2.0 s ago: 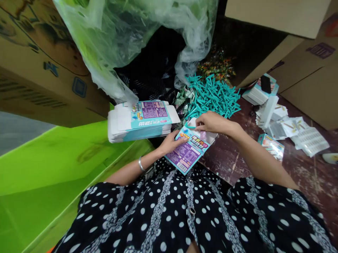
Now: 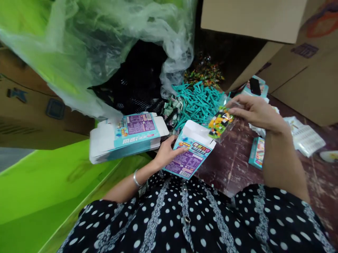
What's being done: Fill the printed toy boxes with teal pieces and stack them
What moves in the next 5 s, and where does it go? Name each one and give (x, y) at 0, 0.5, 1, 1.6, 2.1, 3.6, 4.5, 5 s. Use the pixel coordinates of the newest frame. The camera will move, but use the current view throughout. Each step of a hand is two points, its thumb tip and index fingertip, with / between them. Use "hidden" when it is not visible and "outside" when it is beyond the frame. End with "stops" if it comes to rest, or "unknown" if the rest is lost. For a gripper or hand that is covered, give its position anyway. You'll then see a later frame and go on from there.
teal and purple printed toy box: (189, 155) (202, 174) (209, 182) (206, 189) (207, 195) (203, 187) (203, 187) (201, 184)
teal and purple printed toy box: (258, 153) (258, 153) (258, 153) (258, 153) (258, 153) (266, 154) (246, 155) (245, 148)
clear bag of colorful bricks: (221, 120) (226, 163) hidden hidden hidden hidden hidden hidden
left hand: (188, 148)/(182, 143) (206, 165)/(198, 155) (209, 167)/(200, 153) (205, 172)/(204, 158) (210, 166)/(200, 160) (203, 170)/(204, 162) (204, 169)/(204, 162) (203, 166)/(203, 159)
right hand: (224, 110)/(225, 107) (213, 151)/(210, 151) (230, 153)/(219, 148) (226, 180)/(229, 168) (229, 179)/(230, 179) (249, 157)/(270, 156) (245, 175)/(256, 159) (236, 145)/(252, 134)

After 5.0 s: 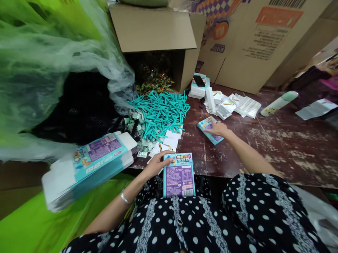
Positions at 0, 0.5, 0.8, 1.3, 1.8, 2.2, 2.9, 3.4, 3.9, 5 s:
teal and purple printed toy box: (178, 175) (179, 174) (176, 177) (177, 178) (179, 178) (176, 176) (174, 175) (172, 174) (170, 156) (199, 118)
teal and purple printed toy box: (211, 130) (217, 127) (218, 128) (217, 127) (213, 126) (211, 125) (212, 123) (203, 123) (198, 117) hidden
left hand: (174, 158)/(175, 153) (174, 157)/(175, 152) (171, 158)/(172, 153) (170, 159)/(172, 153) (174, 160)/(175, 154) (170, 158)/(172, 153) (168, 157)/(170, 152) (168, 156)/(170, 151) (160, 142)/(160, 132) (160, 149)/(161, 145)
right hand: (202, 130)/(211, 117) (209, 132)/(222, 126) (217, 125)/(231, 125) (209, 135)/(215, 127) unknown

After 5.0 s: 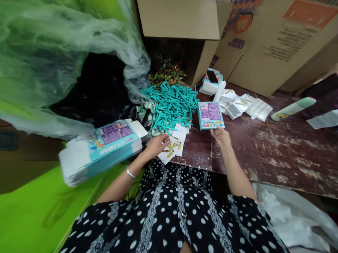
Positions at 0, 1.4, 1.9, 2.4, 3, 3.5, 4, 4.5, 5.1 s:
teal and purple printed toy box: (109, 138) (152, 163) (174, 168) (186, 151) (180, 165) (181, 167) (181, 159) (184, 161) (173, 142)
right hand: (217, 124)/(217, 127) (169, 165)/(172, 137) (186, 189)/(178, 180) (204, 139)/(206, 122) (192, 145)/(195, 145) (186, 147)/(181, 146) (190, 159)/(190, 137) (192, 153)/(189, 134) (197, 158)/(195, 145)

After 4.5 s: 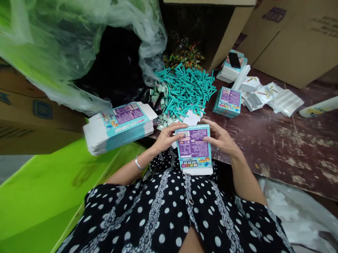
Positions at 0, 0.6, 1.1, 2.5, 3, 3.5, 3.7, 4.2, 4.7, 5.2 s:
teal and purple printed toy box: (194, 148) (183, 128) (187, 145) (138, 153) (153, 139) (151, 139) (149, 140) (153, 140) (156, 141) (160, 139)
white card with sword picture: hidden hidden hidden (195, 122) (201, 129) (199, 126) stops
white card with sword picture: hidden hidden hidden hidden hidden (189, 121) (189, 122) (188, 122) (195, 113) (193, 112)
left hand: (185, 136)/(187, 128) (169, 124)/(163, 119) (167, 146)/(160, 136) (140, 151)/(144, 141) (157, 135)/(156, 128) (152, 133)/(151, 127) (153, 132)/(150, 127) (156, 133)/(155, 130) (159, 134)/(158, 130) (164, 132)/(161, 129)
right hand: (204, 139)/(202, 121) (208, 145)/(207, 133) (207, 143)/(204, 143) (197, 133)/(195, 129) (198, 134)/(199, 134) (198, 168)/(196, 163) (186, 121)/(189, 119) (186, 123)/(190, 117) (202, 112)/(201, 114) (202, 107)/(203, 108)

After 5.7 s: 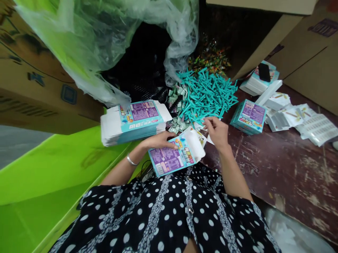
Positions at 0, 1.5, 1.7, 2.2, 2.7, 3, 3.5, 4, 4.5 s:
teal and purple printed toy box: (173, 155) (166, 153) (167, 151) (168, 150) (174, 147) (179, 141) (183, 140) (185, 140) (185, 135)
black perforated plastic piece: hidden hidden hidden (179, 95) (186, 123) (189, 117) hidden hidden hidden
left hand: (179, 150)/(178, 144) (169, 145)/(168, 142) (169, 145)/(168, 142) (170, 143)/(169, 140) (176, 136)/(176, 133) (177, 133)/(176, 129) (182, 134)/(179, 129) (184, 132)/(180, 129) (183, 128)/(180, 127)
right hand: (203, 121)/(201, 123) (188, 108)/(183, 109) (189, 103)/(188, 101) (189, 95)/(187, 90) (201, 120)/(193, 115) (198, 115)/(197, 112) (208, 91)/(211, 104) (204, 82)/(203, 87) (202, 58)/(200, 59)

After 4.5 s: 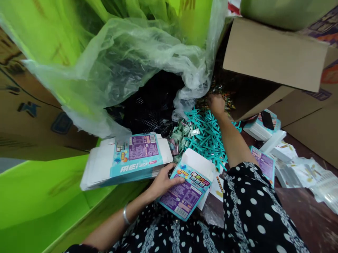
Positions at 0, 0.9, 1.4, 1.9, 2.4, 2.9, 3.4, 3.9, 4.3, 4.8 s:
teal and purple printed toy box: (186, 188) (205, 228) (213, 247) outside outside outside outside (271, 169) (268, 168) (296, 208)
teal and purple printed toy box: (135, 153) (135, 153) (135, 153) (135, 153) (135, 153) (135, 153) (135, 153) (135, 153) (133, 151) (153, 201)
left hand: (185, 179)/(180, 172) (204, 210)/(195, 195) (212, 224)/(203, 198) (205, 220)/(201, 194) (216, 219)/(200, 210) (220, 228)/(221, 228) (202, 221)/(211, 190) (146, 169)/(148, 162) (138, 157)/(142, 152) unknown
right hand: (210, 100)/(207, 100) (228, 195)/(230, 190) (212, 203)/(213, 209) (227, 227)/(225, 220) (233, 239)/(236, 242) (234, 240)/(216, 215) (248, 239)/(245, 225) (270, 181)/(267, 185) (266, 181)/(258, 180) (254, 208)/(247, 196)

